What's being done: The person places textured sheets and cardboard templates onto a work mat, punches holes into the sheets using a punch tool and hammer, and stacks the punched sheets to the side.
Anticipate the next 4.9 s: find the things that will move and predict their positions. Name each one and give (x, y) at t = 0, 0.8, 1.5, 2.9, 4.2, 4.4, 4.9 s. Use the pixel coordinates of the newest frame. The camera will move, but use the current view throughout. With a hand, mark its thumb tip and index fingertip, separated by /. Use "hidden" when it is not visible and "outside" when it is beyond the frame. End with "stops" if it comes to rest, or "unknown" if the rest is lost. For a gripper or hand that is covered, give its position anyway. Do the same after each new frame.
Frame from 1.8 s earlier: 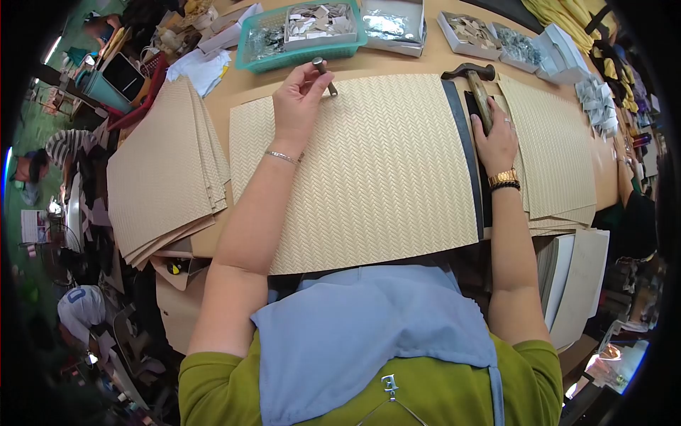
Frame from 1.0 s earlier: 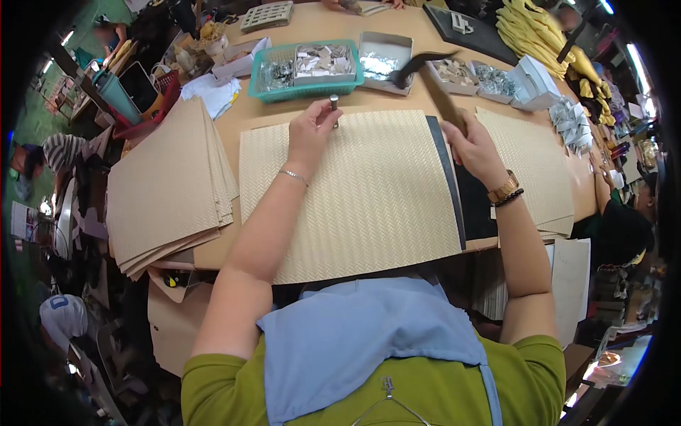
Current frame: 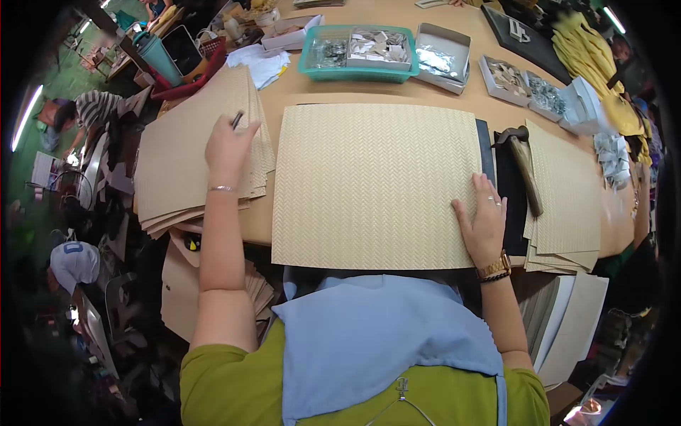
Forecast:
metal hole punch: (236, 120) (254, 130) (309, 134) (277, 146) (273, 136) (267, 129) (376, 86)
beige woven-texture sheet: (378, 183) (573, 196) (565, 188) stops
beige woven-texture sheet: (186, 151) (260, 142) (391, 188) stops
left hand: (259, 123)/(233, 126) (261, 135)/(268, 132) (329, 141)/(315, 138) (294, 145)/(287, 148) (290, 133)/(284, 134) (272, 123)/(274, 123) (377, 85)/(376, 75)
right hand: (461, 202)/(477, 176) (560, 208)/(575, 203) (475, 184)/(483, 164) (486, 185)/(493, 173) (488, 166)/(494, 158) (499, 180)/(502, 173) (499, 180)/(500, 174)

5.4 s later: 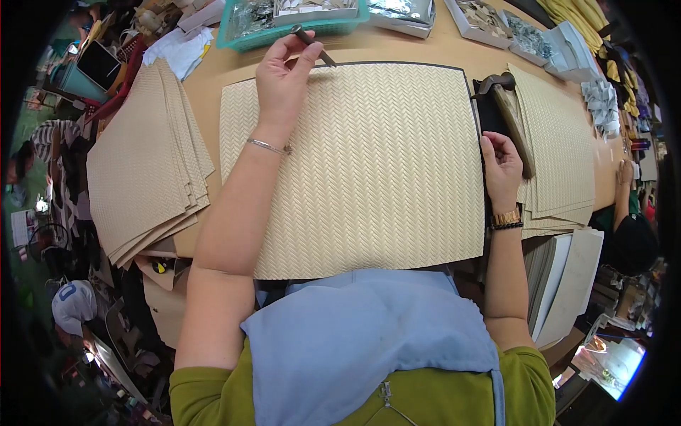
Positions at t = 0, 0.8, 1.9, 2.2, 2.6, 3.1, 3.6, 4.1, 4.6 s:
metal hole punch: (315, 47) (321, 70) (312, 62) (303, 58) (299, 54) (273, 45) (236, 240) (275, 262) (216, 224)
cardboard template with handwriting: (572, 285) (572, 285) (572, 285) (572, 285) (576, 280) (572, 287) (626, 278) (461, 235) (550, 170)
left hand: (319, 46)/(313, 35) (326, 75)/(316, 70) (321, 66)/(312, 64) (318, 60)/(307, 61) (314, 57)/(304, 57) (290, 45)/(284, 50) (240, 226)/(250, 232) (272, 253)/(308, 231) (238, 223)/(220, 205)
right hand: (483, 139)/(484, 133) (482, 139)/(482, 134) (482, 140)/(482, 134) (570, 181)/(572, 174) (560, 297)/(559, 318) (556, 320)/(548, 324) (602, 345)/(603, 333) (546, 261)/(551, 236) (566, 243)/(567, 227)

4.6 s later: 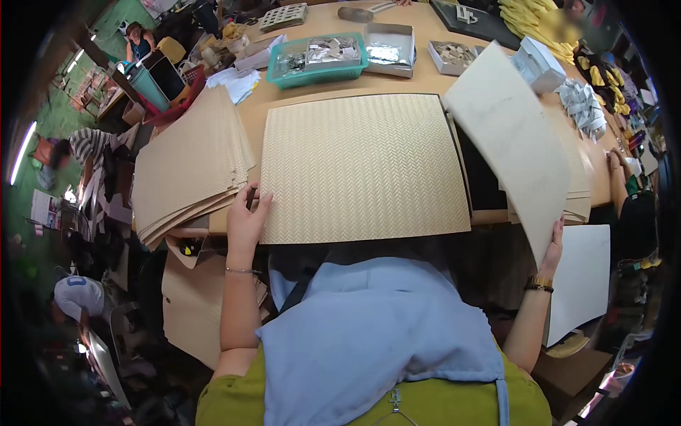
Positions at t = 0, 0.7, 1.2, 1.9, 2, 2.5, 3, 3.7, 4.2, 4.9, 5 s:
metal hole punch: (251, 197) (315, 127) (340, 97) (295, 150) (281, 148) (262, 166) stops
cardboard template with handwriting: (516, 149) (557, 144) (543, 154) (409, 147) (387, 147) (343, 151) (345, 154) (360, 163) (361, 164) (349, 157) (349, 157)
left hand: (270, 196)/(257, 185) (330, 128)/(324, 126) (342, 100)/(345, 99) (287, 133)/(309, 135) (288, 143)/(295, 142) (277, 168)/(264, 155) stops
right hand: (559, 222)/(558, 210) (556, 210)/(554, 199) (556, 208)/(554, 195) (508, 173)/(511, 156) (490, 165)/(490, 148) (448, 158)/(453, 143) (446, 163)/(452, 149) (416, 125)/(429, 105) (417, 123)/(430, 104) (415, 122)/(422, 100) (415, 122)/(423, 100)

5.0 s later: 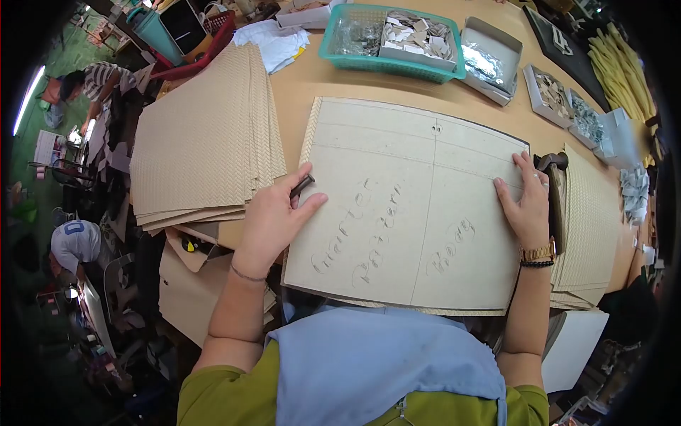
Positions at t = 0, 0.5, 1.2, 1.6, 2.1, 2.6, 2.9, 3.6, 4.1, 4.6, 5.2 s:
metal hole punch: (301, 187) (302, 186) (366, 109) (437, 107) (440, 110) (445, 114) (445, 113) (431, 100) (278, 177) hidden hidden
wooden-handled hammer: (557, 198) (557, 198) (557, 198) (557, 198) (557, 198) (552, 185) (567, 177) (545, 124) (560, 192) stops
beige woven-texture sheet: (311, 130) (311, 130) (311, 130) (311, 130) (311, 130) (311, 130) (311, 130) (311, 130) (311, 130) (422, 211) (575, 227)
cardboard template with handwriting: (415, 206) (414, 207) (427, 211) (424, 211) (424, 211) (424, 211) (424, 211) (424, 211) (400, 217) (206, 131) (307, 92)
left hand: (319, 201)/(305, 169) (321, 200)/(305, 167) (364, 120)/(367, 118) (438, 99)/(434, 85) (442, 108)/(439, 94) (451, 116)/(448, 102) (453, 115)/(447, 104) (435, 89)/(433, 83) (300, 178)/(285, 163) (113, 203)/(128, 184) (170, 154)/(194, 135)
right hand: (502, 182)/(519, 157) (501, 184)/(520, 159) (503, 184)/(522, 162) (503, 183)/(523, 162) (503, 184)/(522, 162) (544, 183)/(564, 167) (564, 192)/(572, 187) (548, 150)/(555, 138) (476, 247)/(498, 212) (493, 240)/(526, 216) (638, 236)/(647, 220)

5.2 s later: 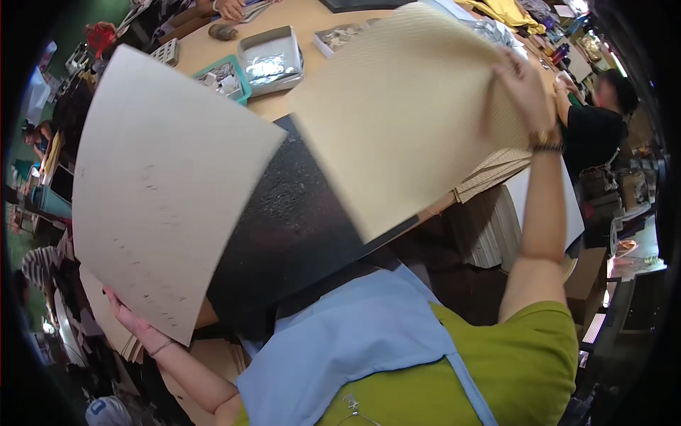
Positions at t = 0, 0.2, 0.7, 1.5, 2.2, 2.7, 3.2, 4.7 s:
metal hole punch: hidden hidden (228, 189) (192, 217) (170, 257) (176, 271) (157, 252) (233, 141)
beige woven-texture sheet: (410, 117) (471, 103) (466, 101) (458, 99) stops
beige woven-texture sheet: (101, 304) (101, 304) (101, 304) (165, 268) (247, 209) (253, 212) (274, 219) (274, 219)
cardboard template with handwriting: (165, 186) (240, 171) (432, 130) (542, 202) stops
left hand: (107, 284)/(114, 263) (132, 246)/(144, 225) (232, 185)/(237, 181) (187, 231)/(204, 217) (182, 249)/(172, 243) (191, 268)/(181, 258) (163, 256)/(168, 255) (237, 144)/(230, 131)
right hand: (496, 65)/(495, 45) (501, 84)/(509, 65) (538, 150)/(531, 137) (499, 139)/(487, 127) (354, 197)/(357, 178) (359, 201)/(365, 181) (386, 174)/(394, 165) (401, 153)/(404, 153)

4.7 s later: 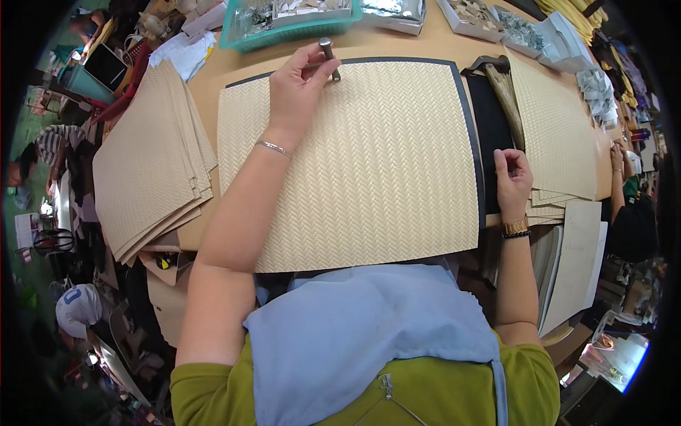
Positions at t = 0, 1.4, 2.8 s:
metal hole punch: (331, 60) (336, 59) (157, 165)
wooden-handled hammer: (505, 100) outside (490, 100)
beige woven-texture sheet: (351, 164) (351, 164) (559, 136)
left hand: (335, 65)/(331, 46) (340, 67)/(333, 55) (166, 158)/(158, 160)
right hand: (497, 153)/(499, 154) outside (575, 135)/(590, 129)

